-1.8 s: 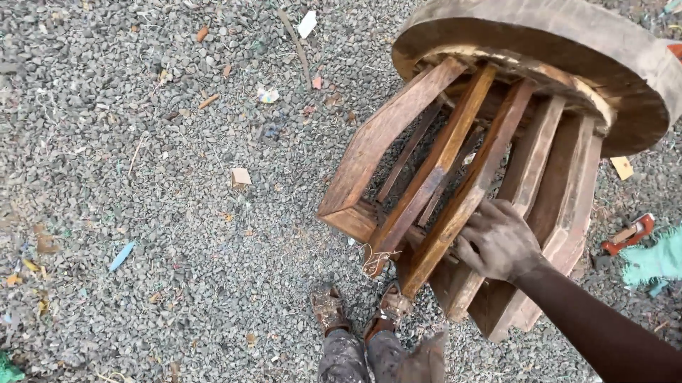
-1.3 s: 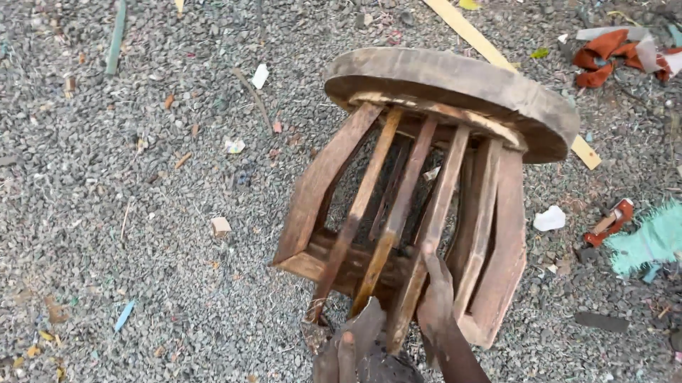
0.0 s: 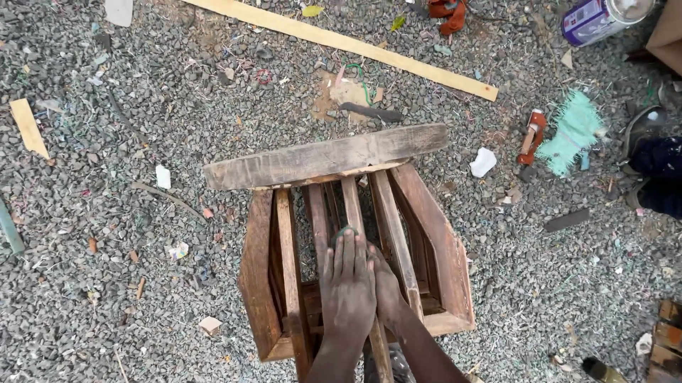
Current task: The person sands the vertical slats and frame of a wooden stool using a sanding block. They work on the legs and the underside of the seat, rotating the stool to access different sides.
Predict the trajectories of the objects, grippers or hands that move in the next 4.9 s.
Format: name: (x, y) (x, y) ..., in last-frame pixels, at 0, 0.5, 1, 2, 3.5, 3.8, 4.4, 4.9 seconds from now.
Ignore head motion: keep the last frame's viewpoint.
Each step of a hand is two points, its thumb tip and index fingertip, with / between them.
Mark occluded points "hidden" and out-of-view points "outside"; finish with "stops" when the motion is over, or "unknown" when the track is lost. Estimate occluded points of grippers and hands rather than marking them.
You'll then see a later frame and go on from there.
teal sandpaper piece: (344, 235) (338, 234) (361, 222) (366, 202) (360, 194) (376, 275) (370, 260) (384, 313)
left hand: (372, 268)/(358, 237) (365, 272)/(355, 236) (372, 242)/(376, 225) (332, 216)/(309, 208) (327, 225)/(305, 207) stops
right hand: (376, 252)/(369, 243) (376, 260)/(369, 248) (382, 275)/(387, 263) (363, 214)/(376, 221) (362, 196)/(361, 204) (378, 276)/(388, 285) (377, 268)/(379, 277) (392, 320)/(385, 323)

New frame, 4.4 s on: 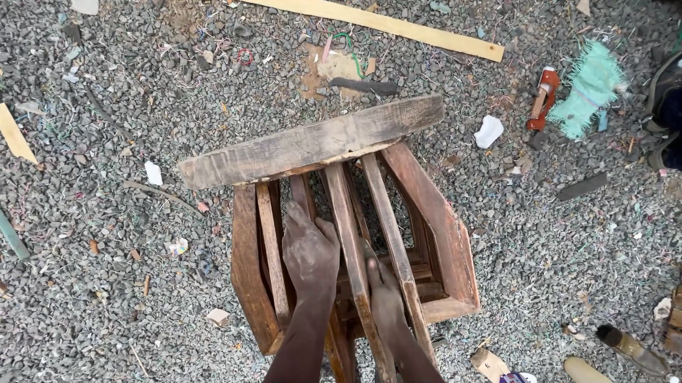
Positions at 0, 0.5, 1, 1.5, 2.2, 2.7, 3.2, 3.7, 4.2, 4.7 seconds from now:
teal sandpaper piece: (369, 253) (388, 306) (390, 295) (375, 252) (378, 264) (381, 262) (392, 314) (381, 278) (379, 267) (390, 313)
right hand: (375, 264)/(381, 269) (395, 315)/(390, 317) (387, 299)/(375, 296) (374, 254)/(371, 253) (375, 265)/(375, 260) (375, 265)/(363, 256) (388, 314)/(387, 309) (383, 294)/(385, 291) (376, 273)/(373, 277) (389, 312)/(387, 315)

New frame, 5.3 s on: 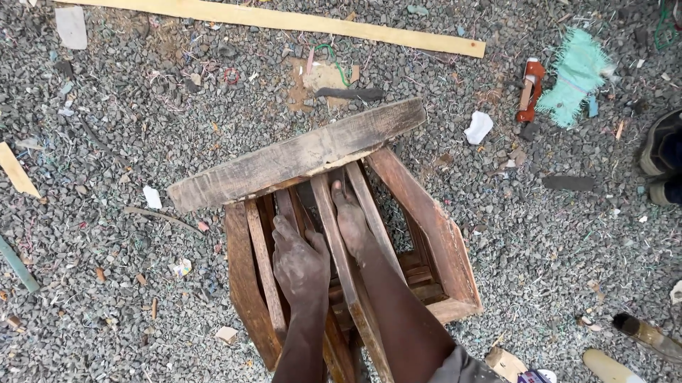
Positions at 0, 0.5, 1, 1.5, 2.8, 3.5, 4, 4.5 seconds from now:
wooden slatted stool: (332, 236) (338, 223) (336, 230) (335, 226) (330, 224) (324, 246) (306, 264) (309, 264)
teal sandpaper piece: (337, 180) (384, 292) (340, 181) (371, 267) (348, 206) (366, 332) (309, 340) (295, 303)
left hand: (307, 233)/(281, 218) (306, 230)/(281, 215) (308, 229)/(279, 216) (308, 228)/(277, 214) (305, 226)/(278, 212) (305, 230)/(273, 213) (301, 363)/(322, 326) (294, 304)/(288, 280)
right hand: (339, 186)/(336, 192) (378, 301)/(382, 304) (339, 193)/(346, 199) (368, 288)/(379, 273) (349, 226)/(347, 236) (382, 341)/(376, 330) (326, 335)/(333, 319) (290, 230)/(279, 211)

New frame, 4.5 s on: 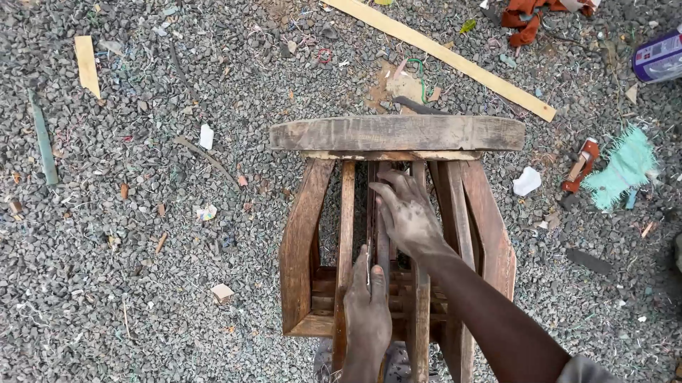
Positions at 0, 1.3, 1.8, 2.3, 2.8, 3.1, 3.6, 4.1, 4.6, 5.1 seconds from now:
wooden slatted stool: (396, 234) (377, 217) (373, 218) (377, 208) (371, 215) (364, 219) (376, 208) (374, 209) (369, 224) (350, 239)
teal sandpaper piece: (369, 266) hidden hidden hidden hidden (382, 226) (376, 219) (375, 238) (374, 258) (373, 278)
left hand: (375, 265)/(362, 245) (388, 203)/(375, 194) (387, 196)/(375, 175) (386, 226)/(374, 210) (375, 264)/(366, 239) (385, 235)/(368, 201) (379, 211)/(369, 192) (375, 183)/(372, 180) (387, 259)/(377, 246) (374, 286)/(372, 259)
right hand: (383, 198)/(374, 179) (405, 198)/(391, 167) (400, 189)/(394, 170) (394, 173)/(389, 169) (391, 175)/(385, 168) (391, 172)/(382, 167) (410, 188)/(395, 166) (409, 174)/(408, 164) (395, 191)/(376, 178) (368, 246)/(370, 210)

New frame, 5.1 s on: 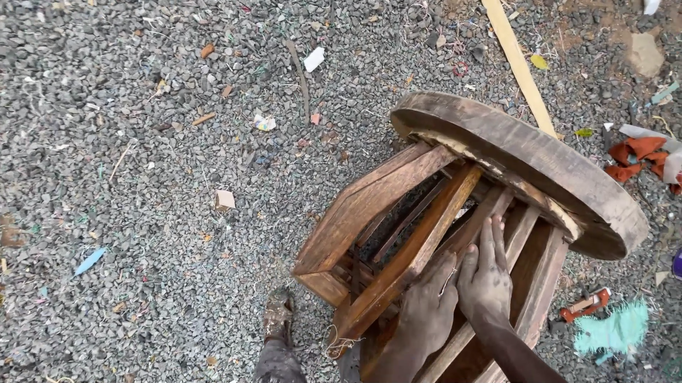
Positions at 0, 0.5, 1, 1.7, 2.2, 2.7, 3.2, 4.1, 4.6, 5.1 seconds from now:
wooden slatted stool: (464, 234) (449, 241) (453, 234) (450, 242) (452, 235) (450, 237) (449, 240) (462, 253) (461, 251) (479, 260)
teal sandpaper piece: (448, 281) (428, 304) hidden hidden hidden hidden (414, 321) (447, 305) (466, 278) (471, 268)
left hand: (453, 289)/(451, 264) (428, 309)/(432, 275) (400, 365)/(389, 321) (404, 343)/(398, 306) (398, 362)/(393, 327) (398, 369)/(382, 325) (431, 350)/(412, 289) (445, 317)/(429, 274) (452, 296)/(453, 253) (454, 288)/(469, 247)
right hand: (475, 250)/(489, 221) (467, 248)/(481, 219) (466, 243)/(482, 215) (454, 248)/(449, 242) (455, 248)/(450, 243) (454, 247)/(447, 243) (459, 250)/(458, 235) (496, 259)/(488, 231) (504, 264)/(500, 234) (512, 259)/(509, 235)

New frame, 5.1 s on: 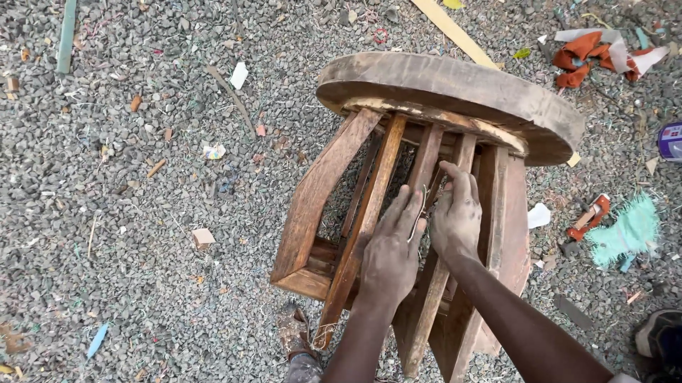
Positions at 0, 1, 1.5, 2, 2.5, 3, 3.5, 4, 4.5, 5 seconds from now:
wooden slatted stool: (424, 202) (449, 224) (442, 191) (450, 187) (445, 188) (446, 190) (445, 189) (445, 192) (441, 187) (435, 185)
teal sandpaper piece: (419, 213) (398, 259) (428, 158) (436, 166) (426, 155) (412, 133) (407, 140) (411, 149) (424, 131) (425, 146)
left hand: (409, 238)/(410, 193) (396, 237)/(384, 236) (427, 142)/(415, 143) (414, 164)/(434, 137) (405, 196)/(436, 153) (416, 173)/(434, 141) (425, 180)/(425, 151) (433, 179)/(434, 149) (446, 169)/(444, 141) (441, 169)/(433, 141)
right hand: (452, 189)/(442, 167) (479, 247)/(455, 230) (473, 165)/(473, 155) (469, 162)/(468, 155) (478, 163)/(467, 153) (470, 161)/(467, 154) (463, 161)/(465, 158) (465, 160)/(464, 156) stops

